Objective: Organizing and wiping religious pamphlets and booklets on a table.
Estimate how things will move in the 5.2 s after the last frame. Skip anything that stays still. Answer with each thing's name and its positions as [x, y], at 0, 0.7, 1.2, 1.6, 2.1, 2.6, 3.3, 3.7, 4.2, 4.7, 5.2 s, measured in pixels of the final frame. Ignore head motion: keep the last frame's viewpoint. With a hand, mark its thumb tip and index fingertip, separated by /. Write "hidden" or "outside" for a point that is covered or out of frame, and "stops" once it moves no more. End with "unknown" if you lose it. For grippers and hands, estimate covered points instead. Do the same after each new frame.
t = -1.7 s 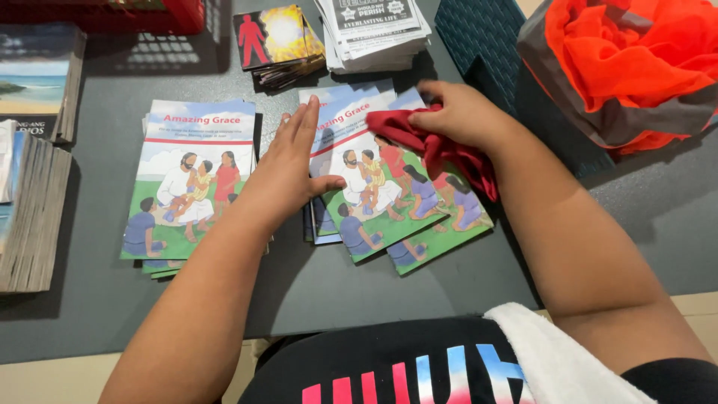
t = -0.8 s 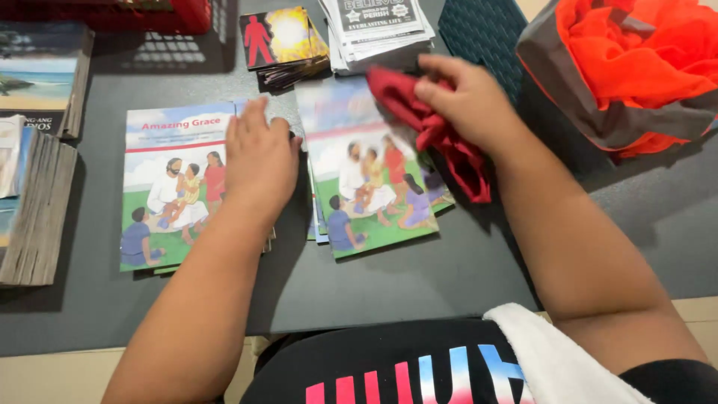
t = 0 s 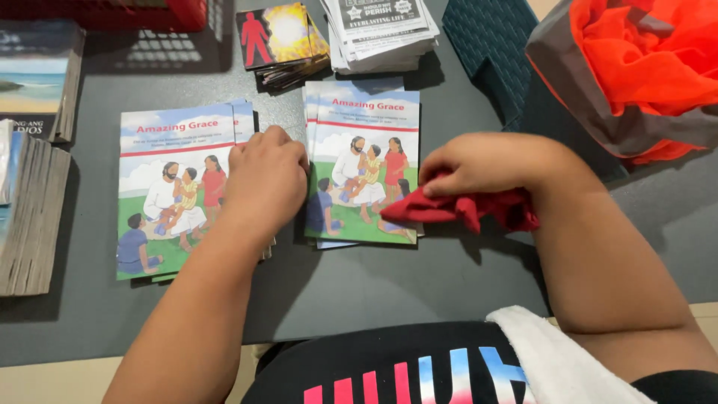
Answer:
red cloth: [466, 210] [450, 182] [340, 129] [213, 230] [241, 84] [441, 62] [504, 42] [452, 63] [372, 96] [340, 160] [291, 146]
Amazing Grace booklet: [362, 166] [359, 153] [304, 189] [304, 189] [304, 189] hidden hidden hidden hidden hidden hidden
Amazing Grace booklet: [177, 191] [177, 191] [177, 191] [204, 176] [200, 133] [334, 101] [348, 135] [371, 151] [362, 156] stops
Amazing Grace booklet: hidden hidden hidden hidden hidden [202, 187] [202, 187] [202, 187] [202, 187] [202, 187] [242, 179]
left hand: [295, 168]/[301, 169] [293, 161]/[304, 135] [161, 108]/[176, 89] [159, 186]/[151, 188] [195, 145]/[169, 90] [279, 105]/[275, 66] [304, 127]/[286, 79] [344, 136]/[327, 108] [393, 167]/[355, 97] [331, 155]/[318, 111] [191, 154]/[170, 169]
right hand: [423, 194]/[425, 186] [420, 161]/[410, 124] [347, 96]/[324, 39] [214, 261]/[173, 221] [264, 109]/[202, 66] [445, 72]/[445, 15] [527, 17]/outside [470, 64]/outside [408, 82]/[416, 70] [344, 139]/[321, 121] [284, 118]/[280, 119]

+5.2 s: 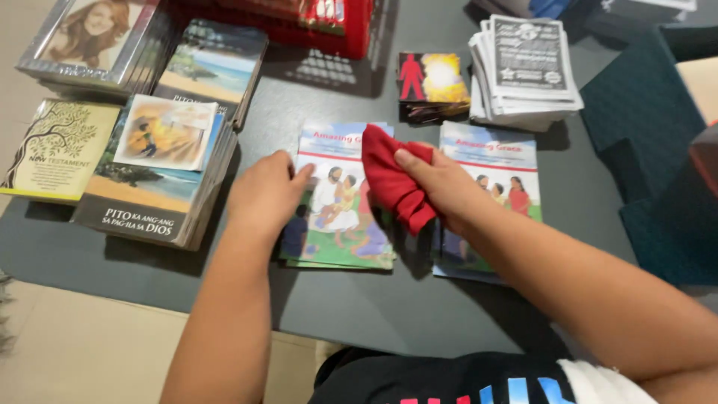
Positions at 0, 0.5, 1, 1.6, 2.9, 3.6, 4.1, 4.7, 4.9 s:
red cloth: [398, 177] [391, 168] [442, 154] [501, 131] [579, 126] [617, 123] [454, 196] [373, 197] [383, 194]
Amazing Grace booklet: [340, 196] [340, 180] [380, 160] [489, 158] [494, 133] [503, 197] [496, 208] stops
Amazing Grace booklet: hidden hidden [315, 195] [315, 195] [315, 195] [315, 195] [315, 195] [334, 190] [350, 175]
left hand: [308, 166]/[284, 175] [310, 151]/[297, 148] [359, 169]/[356, 121] [432, 140]/[476, 148] [442, 137]/[422, 92] [463, 176]/[466, 140] [379, 161]/[360, 143] [294, 158]/[282, 162] [326, 160]/[322, 141]
right hand: [402, 153]/[391, 151] [400, 143]/[388, 141] [458, 129]/[442, 124] [479, 171]/[486, 135] [583, 126]/[581, 96] [629, 122]/[657, 68] [483, 196]/[460, 155] [384, 183]/[369, 143] [400, 175]/[377, 135]

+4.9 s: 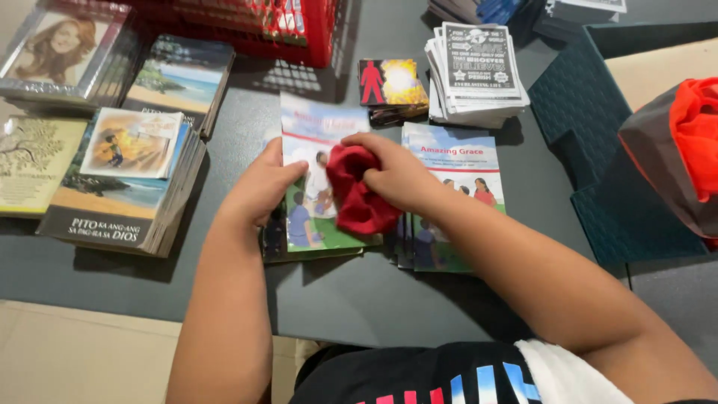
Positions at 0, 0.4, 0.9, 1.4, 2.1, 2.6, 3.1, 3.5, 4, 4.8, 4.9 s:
red cloth: [359, 191] [416, 126] [464, 156] [438, 167] [530, 113] [398, 183] [375, 182] [454, 124] [426, 181] [588, 115] [606, 114]
Amazing Grace booklet: [328, 174] [414, 139] [431, 165] [390, 164] [461, 202] [467, 194] [467, 194] [467, 194] hidden hidden hidden
Amazing Grace booklet: hidden [335, 188] [335, 188] [335, 188] [335, 188] [335, 188] [323, 182] [386, 133] [479, 143] [459, 156] [461, 171]
left hand: [303, 160]/[300, 144] [366, 111]/[387, 100] [385, 129]/[402, 121] [411, 169]/[423, 127] [430, 196]/[424, 155] [298, 156]/[286, 156] [293, 172]/[278, 164] [354, 144]/[382, 134] [419, 127]/[469, 111] [431, 157]/[415, 120] [434, 168]/[417, 127]
right hand: [374, 172]/[350, 135] [390, 203]/[387, 141] [473, 159]/[462, 115] [427, 206]/[445, 133] [534, 112]/[556, 63] [402, 180]/[385, 141] [377, 173]/[368, 148] [456, 149]/[445, 89] [432, 167]/[439, 117] [588, 92]/[579, 72] [622, 83]/[616, 65]

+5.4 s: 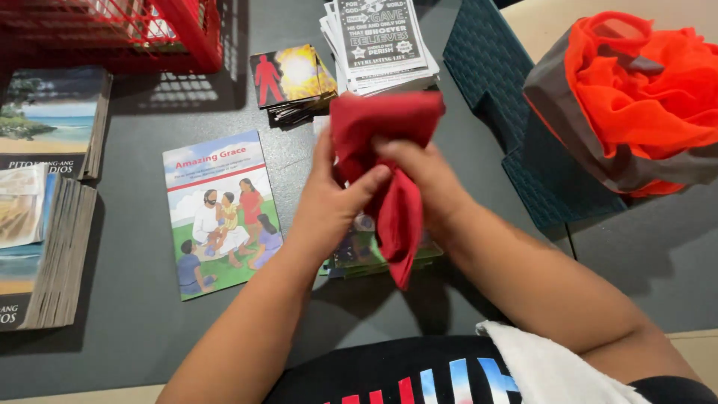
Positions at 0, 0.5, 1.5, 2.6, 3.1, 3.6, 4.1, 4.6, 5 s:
red cloth: [387, 163] [315, 135] [314, 189] [380, 113] [414, 150] [427, 203] [419, 196] [427, 176] [403, 195]
Amazing Grace booklet: [224, 213] [224, 213] [224, 213] [355, 155] [368, 191] [362, 193] [356, 175] [364, 169] [365, 176]
stack of Amazing Grace booklets: [379, 200] [379, 200] [379, 200] [379, 200] [379, 200] [364, 196] [357, 183] [358, 142] [368, 144]
left hand: [378, 168]/[344, 116] [321, 141]/[283, 133] [217, 188]/[208, 182] [294, 143]/[328, 123] [305, 149]/[315, 134] [347, 180]/[306, 180] [339, 174]/[334, 165] [330, 177]/[290, 113] [351, 185]/[319, 146]
right hand: [392, 128]/[364, 118] [361, 161]/[338, 134] [298, 182]/[293, 156] [359, 146]/[362, 107] [406, 147]/[398, 103] [415, 196]/[417, 155] [405, 187]/[408, 145] [432, 183]/[417, 126] [409, 195]/[407, 148]

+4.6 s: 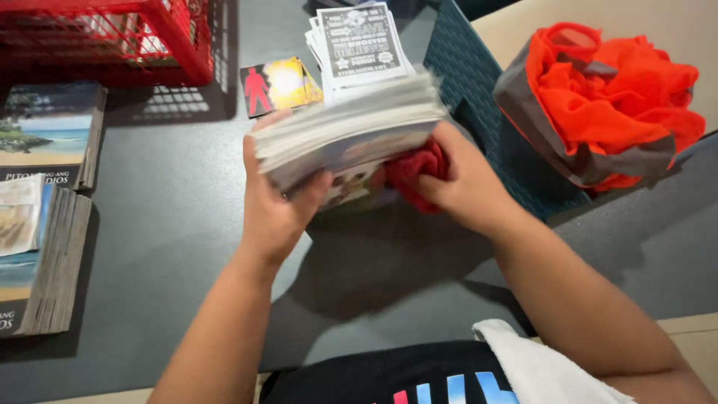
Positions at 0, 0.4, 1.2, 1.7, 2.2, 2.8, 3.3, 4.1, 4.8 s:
red cloth: [417, 176] [396, 195] [400, 214] [350, 250] [274, 204] [188, 256] [130, 231] [390, 247] [463, 181]
Amazing Grace booklet: [357, 171] [357, 178] [333, 162] [277, 223] [198, 180] [175, 140] stops
stack of Amazing Grace booklets: [350, 144] [358, 147] [332, 165] [276, 225] [197, 183] [176, 146] stops
stack of beach-cover Pito booklets: [34, 258] [34, 258] [34, 258] [34, 258] [34, 258] [34, 258] [16, 250] [293, 267] [390, 240]
small illustrated card: [18, 217] [18, 217] [18, 217] [18, 217] [18, 217] [18, 217] [18, 217] [18, 217] [338, 168]
beach-cover Pito booklet: outside outside outside outside outside outside [9, 248] [290, 265] [391, 236]
left hand: [323, 178]/[282, 117] [344, 187]/[312, 149] [323, 166]/[294, 154] [260, 210]/[225, 202] [189, 171]/[155, 166] outside outside [265, 332]/[249, 302] [324, 184]/[313, 179]
right hand: [423, 183]/[407, 127] [401, 195]/[398, 149] [394, 206]/[393, 142] [328, 244]/[311, 195] [254, 193]/[248, 174] [159, 243]/[153, 199] [94, 225]/[110, 178] [369, 244]/[359, 190] [448, 197]/[435, 127]

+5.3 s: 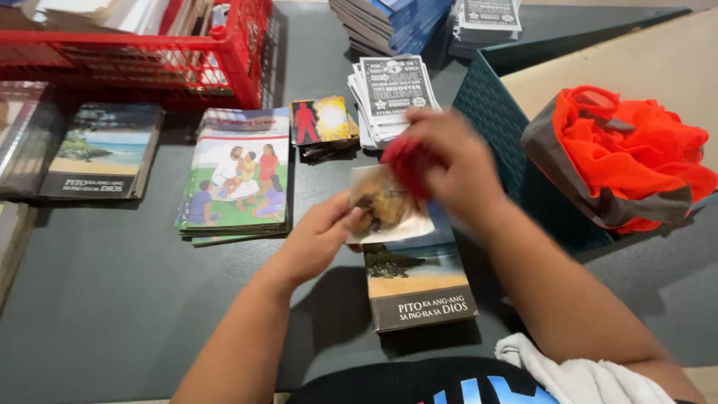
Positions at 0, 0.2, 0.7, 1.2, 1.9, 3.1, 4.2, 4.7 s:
red cloth: [412, 165] [450, 160] [463, 242] [397, 252] [422, 246] [349, 241] [489, 162] [430, 183]
stack of beach-cover Pito booklets: [417, 269] [417, 269] [414, 264] [418, 263] [455, 245] [481, 226] [453, 227] [403, 254]
small illustrated card: [387, 204] [323, 167] [326, 185] stops
beach-cover Pito booklet: [417, 265] [417, 265] [415, 260] [393, 235] [453, 222] [397, 184] [344, 232] [314, 220]
left hand: [356, 207]/[367, 192] [307, 178]/[305, 162] [373, 243]/[350, 253] [363, 210]/[366, 201] [401, 211]/[392, 193] [336, 172]/[339, 153] [321, 212]/[310, 196] [325, 216]/[326, 193]
right hand: [426, 174]/[402, 149] [450, 140]/[449, 125] [454, 234]/[446, 212] [431, 258]/[420, 217] [437, 244]/[419, 214] [380, 230]/[337, 210] [505, 168]/[505, 145] [452, 185]/[450, 164]

